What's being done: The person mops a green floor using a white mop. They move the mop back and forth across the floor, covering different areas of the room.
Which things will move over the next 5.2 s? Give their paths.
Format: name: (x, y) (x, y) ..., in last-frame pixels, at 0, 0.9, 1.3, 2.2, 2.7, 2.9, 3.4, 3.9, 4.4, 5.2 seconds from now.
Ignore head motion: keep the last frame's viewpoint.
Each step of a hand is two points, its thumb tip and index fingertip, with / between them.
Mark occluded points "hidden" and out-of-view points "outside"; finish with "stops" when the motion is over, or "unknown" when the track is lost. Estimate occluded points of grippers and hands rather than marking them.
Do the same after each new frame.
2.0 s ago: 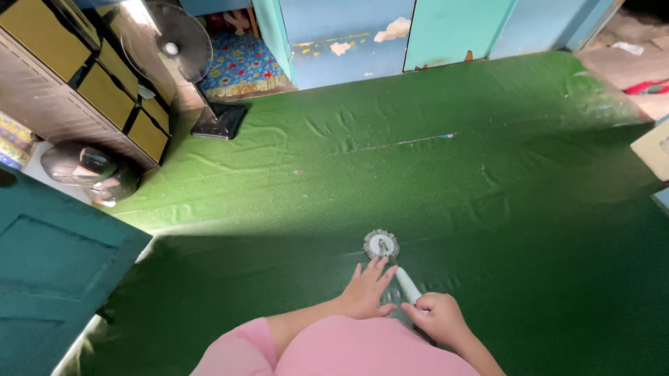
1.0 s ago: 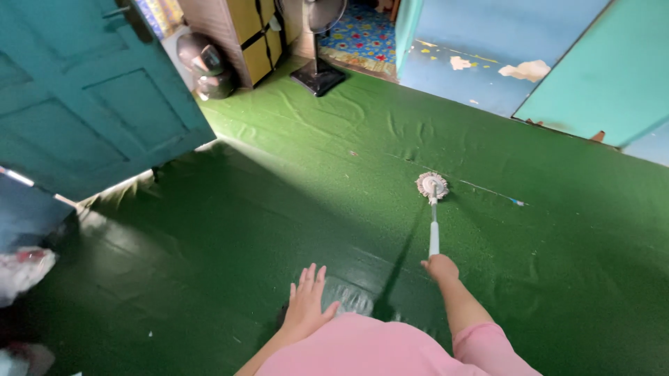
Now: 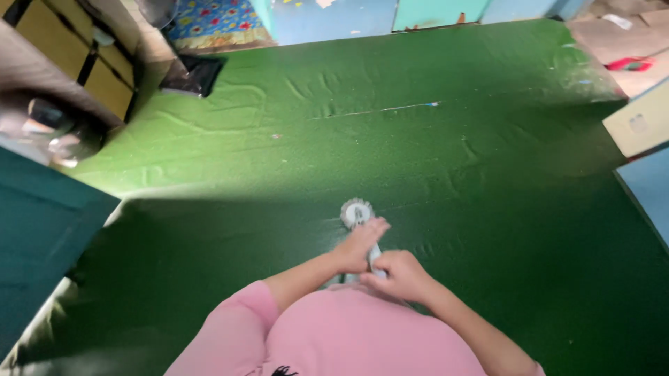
white spin mop: (370, 240) (309, 241) (250, 337) (327, 206) (359, 200) (368, 182) (366, 147) (369, 160) (375, 199) (386, 192)
left hand: (374, 263)/(387, 224) (344, 275)/(351, 268) (302, 323)/(304, 310) (345, 244)/(349, 242) (362, 244)/(373, 236) (345, 217)/(349, 195) (257, 290)/(239, 271) (248, 288)/(222, 273) (331, 258)/(329, 228) (322, 250)/(311, 221)
right hand: (364, 282)/(387, 279) (344, 299)/(362, 294) (313, 334)/(325, 323) (343, 258)/(355, 268) (353, 249)/(368, 263) (370, 226)/(386, 239) (379, 183)/(382, 178) (377, 205)/(378, 202) (384, 252)/(391, 247) (390, 240)/(401, 242)

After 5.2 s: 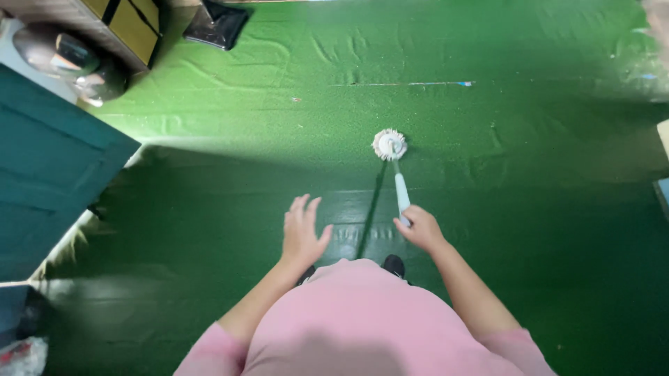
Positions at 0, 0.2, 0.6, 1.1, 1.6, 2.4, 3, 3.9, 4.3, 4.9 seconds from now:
white spin mop: (397, 172) (397, 145) (393, 142) (389, 166) (374, 218) (397, 165) (380, 153) (373, 231) (363, 229) (358, 163)
left hand: (328, 229)/(319, 199) (305, 242)/(283, 218) (289, 280)/(259, 270) (294, 250)/(269, 230) (342, 227)/(340, 194) (318, 249)/(310, 218) (291, 285)/(258, 262) (346, 228)/(343, 185) (348, 247)/(351, 205) (287, 259)/(257, 228)
right hand: (398, 223)/(408, 225) (396, 192)/(404, 189) (410, 197)/(413, 191) (383, 229)/(392, 227) (372, 278)/(388, 285) (410, 223)/(420, 227) (381, 206)/(389, 205) (367, 291)/(386, 292) (374, 286)/(387, 291) (364, 204)/(371, 197)

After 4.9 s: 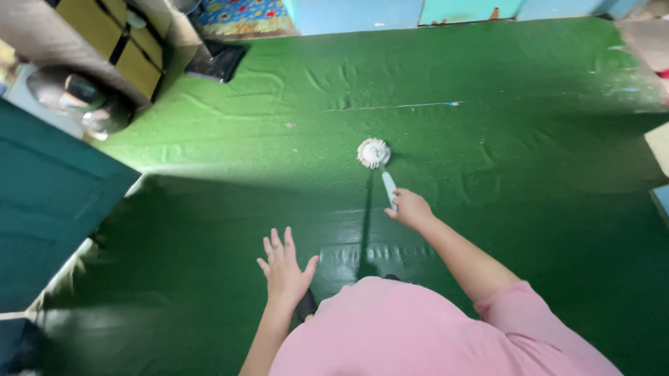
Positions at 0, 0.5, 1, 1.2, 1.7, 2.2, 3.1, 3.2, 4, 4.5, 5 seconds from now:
white spin mop: (384, 172) (383, 151) (376, 209) (368, 236) (351, 246) (330, 198) (328, 203) (323, 213) (293, 245) (284, 212) (272, 260)
left hand: (315, 262)/(287, 229) (300, 291)/(262, 275) (307, 241)/(283, 205) (326, 235)/(312, 194) (332, 259)/(321, 216) (276, 302)/(240, 276) (281, 277)/(252, 243) (284, 267)/(260, 232) (259, 290)/(234, 253) (234, 338)/(193, 316) (244, 343)/(203, 325)
right hand: (389, 212)/(396, 206) (380, 191)/(388, 188) (373, 268)/(380, 266) (377, 295)/(384, 294) (372, 302)/(385, 302) (344, 228)/(356, 224) (342, 256)/(352, 252) (338, 266)/(349, 262) (318, 291)/(326, 283) (324, 252)/(329, 248) (286, 324)/(300, 309)

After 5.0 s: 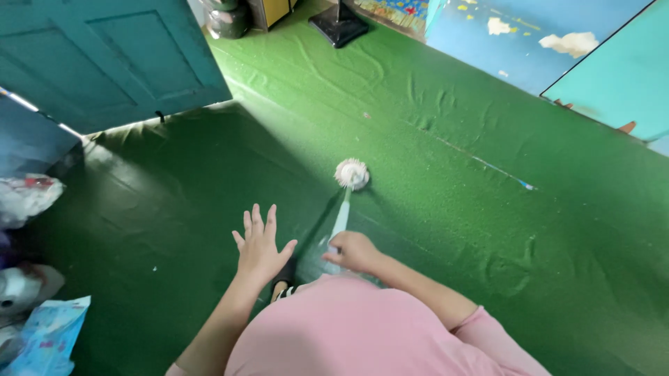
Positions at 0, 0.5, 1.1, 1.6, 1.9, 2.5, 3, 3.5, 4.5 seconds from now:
white spin mop: (346, 201) (352, 204) (362, 218) (411, 223) (464, 201) (468, 208) (410, 249) (409, 274) (467, 226)
right hand: (325, 256)/(341, 253) (328, 252)/(342, 256) (335, 270)/(339, 286) (379, 259)/(386, 275) (448, 235)/(451, 244) (441, 237)/(445, 245) (364, 280)/(377, 298) (360, 309)/(367, 329) (424, 256)/(427, 257)

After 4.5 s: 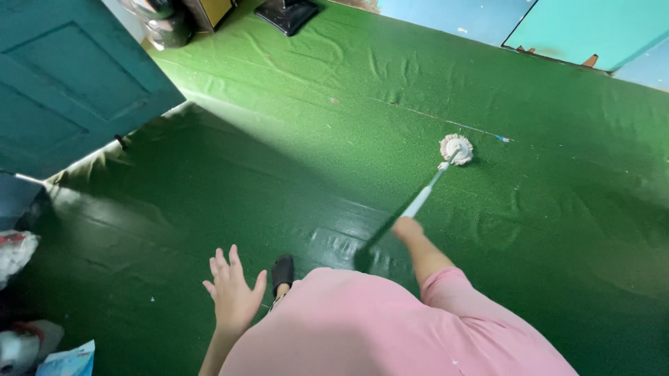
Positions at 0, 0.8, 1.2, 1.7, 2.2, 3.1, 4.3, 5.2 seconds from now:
white spin mop: (431, 185) (342, 229) (333, 239) (378, 193) (417, 172) (312, 239) (212, 206) (264, 165)
left hand: (262, 274)/(231, 251) (298, 237)/(316, 202) (311, 245)/(331, 212) (283, 231)/(279, 191) (274, 262)/(249, 233) (299, 263)/(334, 235) (246, 235)/(253, 229) (281, 207)/(288, 206)
right hand: (399, 227)/(403, 227) (316, 273)/(329, 292) (310, 274)/(312, 294) (345, 238)/(355, 250) (413, 234)/(416, 229) (290, 267)/(298, 285) (238, 262)/(252, 260) (280, 224)/(287, 227)

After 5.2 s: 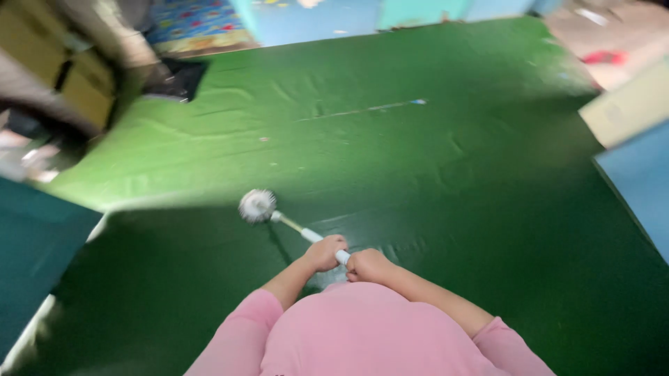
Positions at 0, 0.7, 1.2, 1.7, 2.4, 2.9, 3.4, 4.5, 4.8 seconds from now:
white spin mop: (301, 230) (457, 192) (468, 142) (424, 157) (414, 199) (403, 213) (390, 154) (371, 193) (381, 233)
left hand: (337, 260)/(343, 255) (362, 227)/(363, 203) (304, 254)/(272, 242) (308, 292)/(275, 284) (357, 226)/(348, 196) (391, 237)/(390, 204) (341, 248)/(318, 226) (339, 255)/(328, 224) (363, 244)/(362, 212)
right hand: (352, 277)/(360, 276) (440, 246)/(449, 250) (456, 160)/(467, 159) (390, 189)/(394, 192) (416, 259)/(423, 261) (423, 274)/(431, 277) (402, 198)/(407, 196) (375, 255)/(383, 255) (396, 287)/(406, 296)

